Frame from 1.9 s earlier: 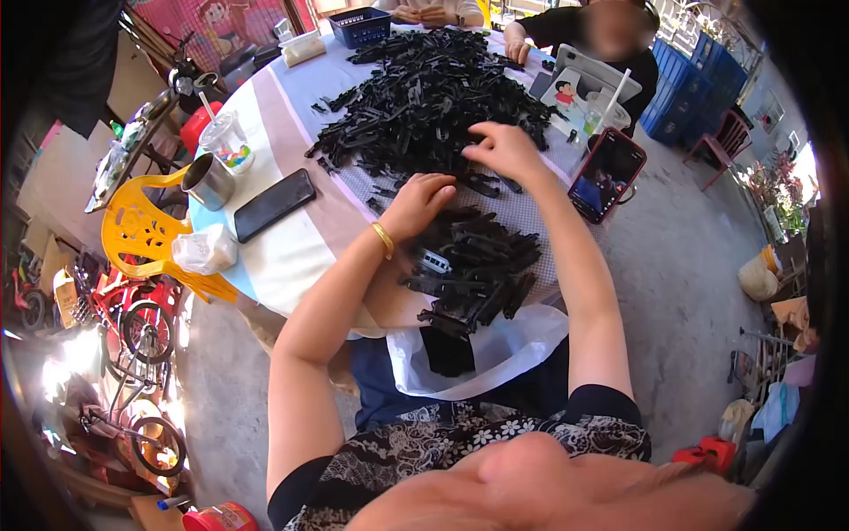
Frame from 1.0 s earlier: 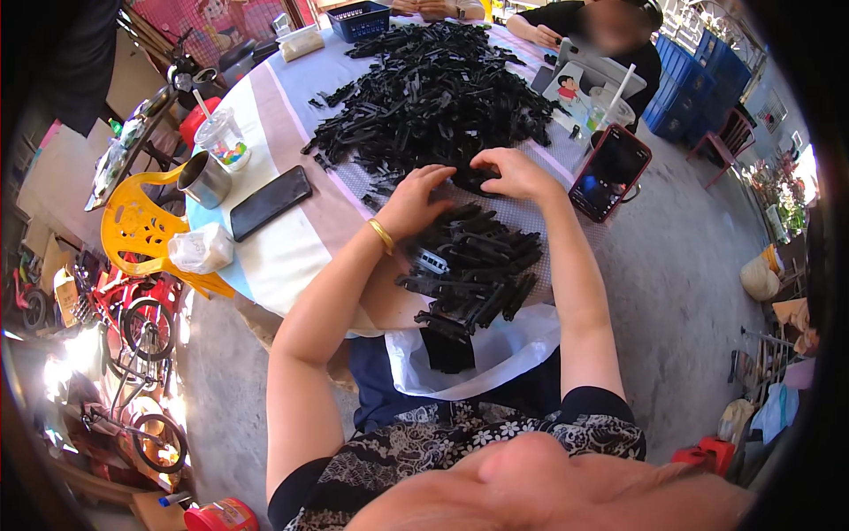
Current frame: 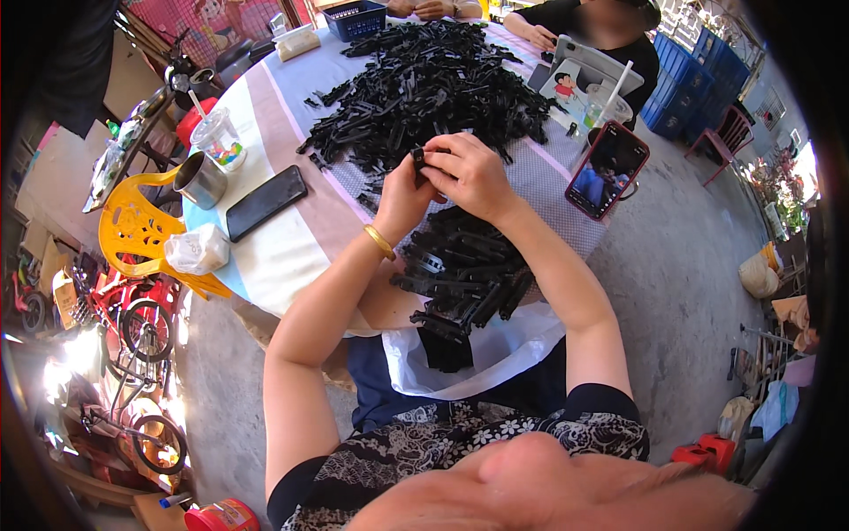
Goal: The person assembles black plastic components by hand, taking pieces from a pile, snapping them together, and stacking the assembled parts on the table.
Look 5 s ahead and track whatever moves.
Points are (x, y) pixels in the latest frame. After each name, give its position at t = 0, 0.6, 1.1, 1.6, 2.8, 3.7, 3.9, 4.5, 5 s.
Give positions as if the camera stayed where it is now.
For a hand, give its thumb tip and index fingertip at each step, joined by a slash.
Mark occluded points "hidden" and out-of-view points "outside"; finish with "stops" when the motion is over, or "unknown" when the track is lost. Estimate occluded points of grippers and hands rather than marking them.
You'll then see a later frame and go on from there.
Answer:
long black plastic piece: (419, 165) (423, 164) (431, 159) (434, 166) (448, 186) (450, 192) hidden hidden hidden
small black plastic piece: (421, 155) (435, 162) (446, 157) (448, 165) (458, 187) (460, 192) hidden hidden hidden
left hand: (438, 179)/(438, 156) (430, 171)/(428, 153) (430, 166)/(427, 146) (433, 173)/(434, 153) (457, 198)/(457, 181) (459, 203)/(459, 189) (460, 195)/(463, 190) (463, 201)/(470, 203) (468, 200)/(474, 202)
right hand: (431, 170)/(428, 153) (445, 161)/(438, 154) (445, 168)/(448, 140) (447, 176)/(453, 156) unknown

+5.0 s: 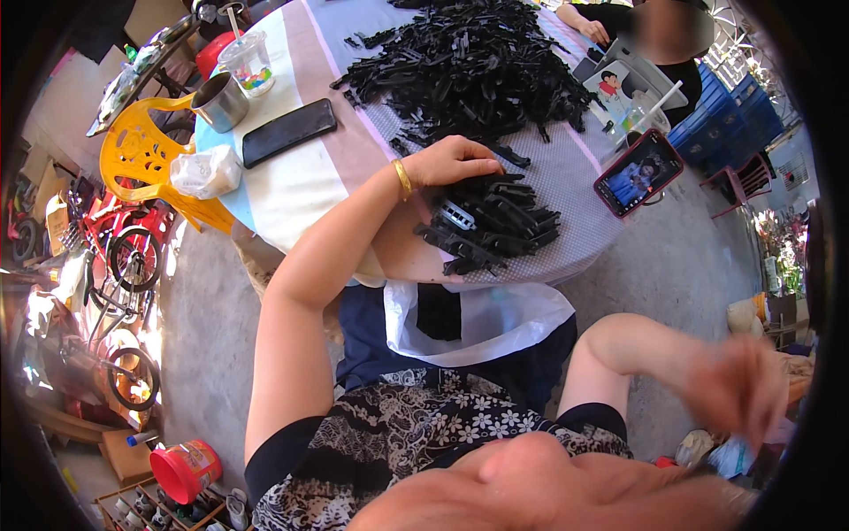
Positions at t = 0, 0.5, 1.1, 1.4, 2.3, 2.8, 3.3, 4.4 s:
long black plastic piece: hidden (483, 151) (460, 125) (463, 120) (447, 122) (461, 128) (473, 124) (462, 158)
small black plastic piece: hidden hidden hidden (521, 124) (466, 121) (474, 129) (484, 124) (470, 157)
left hand: (490, 166)/(495, 170) (473, 155)/(481, 136) (463, 131)/(458, 106) (459, 127)/(462, 112) (452, 132)/(453, 111) (454, 137)/(458, 117) (414, 124)/(434, 105) outside
right hand: (743, 431)/(756, 418) (495, 164)/(505, 151) (522, 116)/(535, 110) (520, 130)/(530, 124) (467, 130)/(469, 115) (470, 139)/(472, 119) (472, 133)/(474, 123) (474, 164)/(473, 154)

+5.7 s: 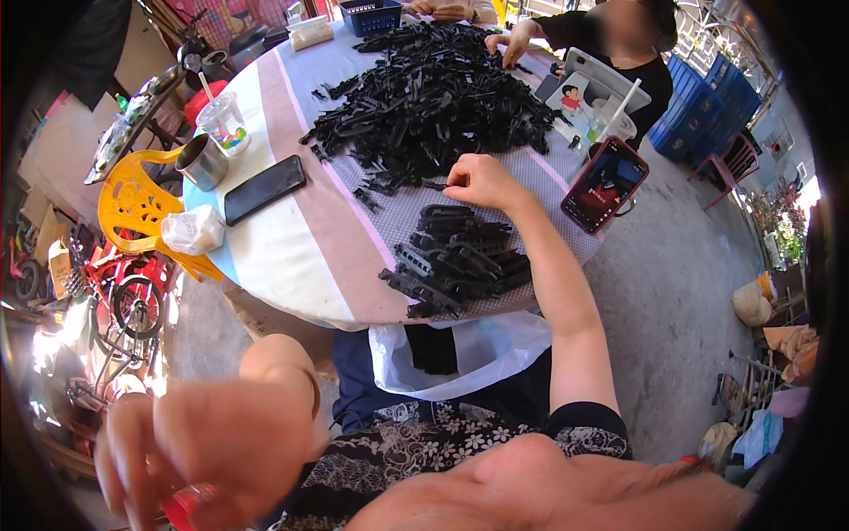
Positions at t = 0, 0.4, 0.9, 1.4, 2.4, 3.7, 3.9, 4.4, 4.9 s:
small black plastic piece: (435, 186) (441, 186) (448, 172) (466, 168) (465, 144) (442, 160) (451, 160) (449, 163) (447, 222)
long black plastic piece: hidden hidden hidden hidden (388, 121) (425, 160) (437, 161) (438, 162) (440, 221)
left hand: (201, 496)/(153, 489) (373, 204)/(357, 165) (417, 173)/(417, 155) (405, 152)/(411, 130) (390, 131)/(389, 114) (433, 169)/(432, 154) (432, 170)/(434, 153) (435, 172)/(438, 154) (447, 242)/(458, 218)
right hand: (455, 193)/(457, 181) (456, 192)/(452, 181) (454, 182)/(452, 173) (464, 174)/(463, 163) (459, 157)/(458, 134) (445, 169)/(445, 159) (450, 163)/(453, 137) (450, 173)/(452, 153) (460, 171)/(456, 159)

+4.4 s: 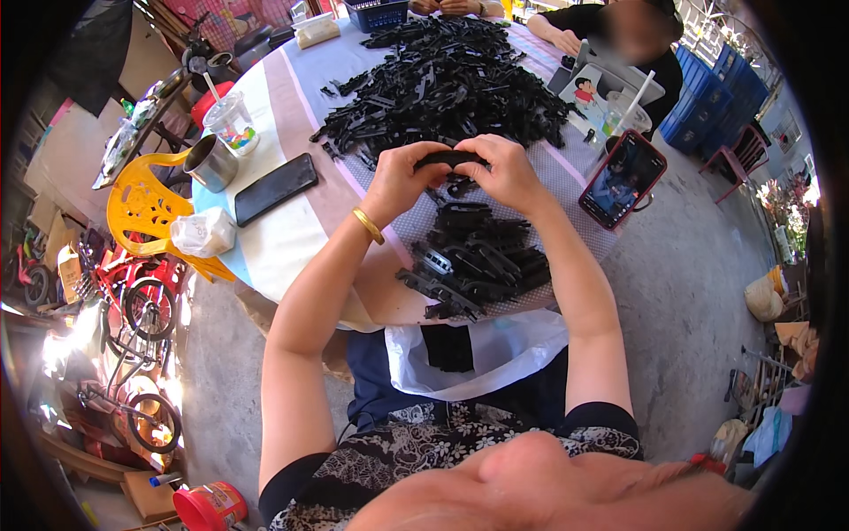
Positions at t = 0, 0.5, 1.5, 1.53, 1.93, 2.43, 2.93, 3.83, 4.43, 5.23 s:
small black plastic piece: (459, 158) (459, 220) hidden hidden hidden hidden hidden hidden hidden hidden
long black plastic piece: (447, 158) (452, 218) hidden hidden hidden hidden hidden hidden hidden hidden
long black plastic piece: hidden hidden (402, 145) (401, 145) (428, 150) (430, 145) (443, 152) (448, 204) stops
small black plastic piece: hidden hidden (431, 179) (435, 172) (444, 157) (448, 147) (456, 154) (457, 201) hidden hidden
long black plastic piece: hidden hidden hidden hidden hidden hidden hidden (421, 177) (440, 155) (407, 142)
left hand: (444, 168)/(447, 149) (460, 240)/(470, 214) (406, 153)/(404, 141) (405, 148)/(403, 137) (438, 162)/(435, 140) (432, 151)/(427, 134) (431, 156)/(437, 137) (412, 193)/(411, 175) (447, 182)/(447, 144) (406, 130)/(407, 125)
right hand: (460, 169)/(462, 148) (470, 166)/(466, 154) (441, 183)/(440, 179) (443, 178)/(443, 173) (453, 159)/(442, 152) (451, 162)/(455, 134) (449, 170)/(452, 143) (458, 214)/(458, 199) (516, 125)/(518, 114) (467, 183)/(469, 172)

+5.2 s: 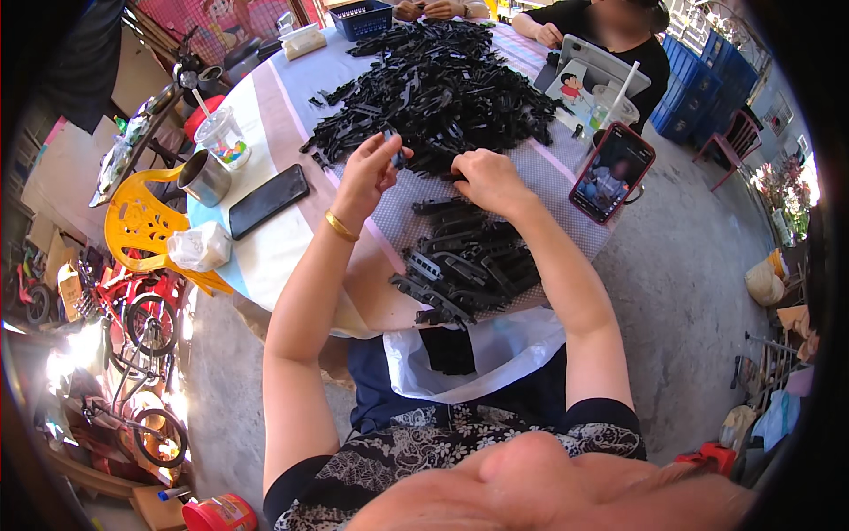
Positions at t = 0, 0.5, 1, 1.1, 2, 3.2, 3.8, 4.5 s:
long black plastic piece: (395, 149) (416, 155) (430, 163) (433, 164) (428, 162) hidden hidden hidden
small black plastic piece: (456, 177) (457, 147) (456, 150) (443, 161) (445, 158) hidden hidden hidden
long black plastic piece: hidden hidden hidden hidden hidden (361, 133) (414, 165) (427, 157)
small black plastic piece: hidden hidden hidden hidden hidden (450, 177) (432, 163) (444, 156)
left hand: (393, 137)/(394, 132) (404, 151)/(407, 142) (417, 157)/(428, 151) (423, 159)/(432, 151) (429, 171)/(429, 146) (365, 140)/(356, 119) (435, 174)/(425, 156) (427, 164)/(427, 143)
right hand: (457, 186)/(458, 174) (458, 157)/(459, 145) (443, 151)/(449, 147) (444, 147)/(444, 147) (443, 177)/(446, 151) (461, 185)/(464, 175) (440, 159)/(432, 151) (441, 170)/(444, 142)

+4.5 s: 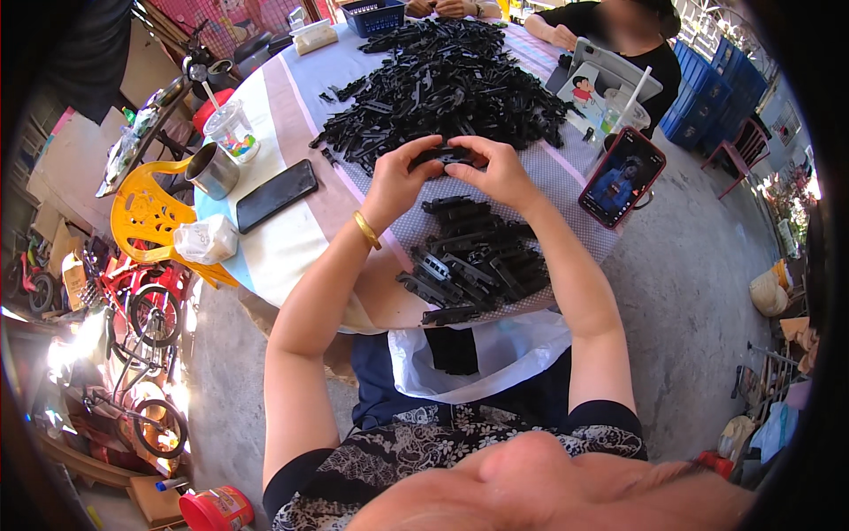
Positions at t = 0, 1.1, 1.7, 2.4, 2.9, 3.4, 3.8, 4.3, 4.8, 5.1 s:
long black plastic piece: hidden hidden (405, 149) (431, 165) (439, 160) (435, 159) (442, 163) (449, 162) (449, 163) (464, 212)
small black plastic piece: hidden (489, 180) (483, 147) (472, 152) (474, 148) (454, 156) (458, 160) (462, 161) (462, 163) (477, 215)
left hand: (438, 163)/(438, 141) (409, 148)/(405, 140) (417, 148)/(406, 140) (439, 166)/(440, 156) (441, 164)/(439, 150) (445, 165)/(441, 147) (442, 173)/(441, 143) (446, 172)/(449, 146) (446, 174)/(448, 152) (468, 223)/(481, 204)
right hand: (451, 169)/(455, 141) (488, 186)/(489, 174) (476, 149)/(479, 140) (480, 134)/(481, 128) (485, 133)/(479, 123) (464, 148)/(458, 145) (455, 176)/(453, 150) (459, 172)/(460, 152) (461, 172)/(461, 149) (510, 120)/(506, 116)

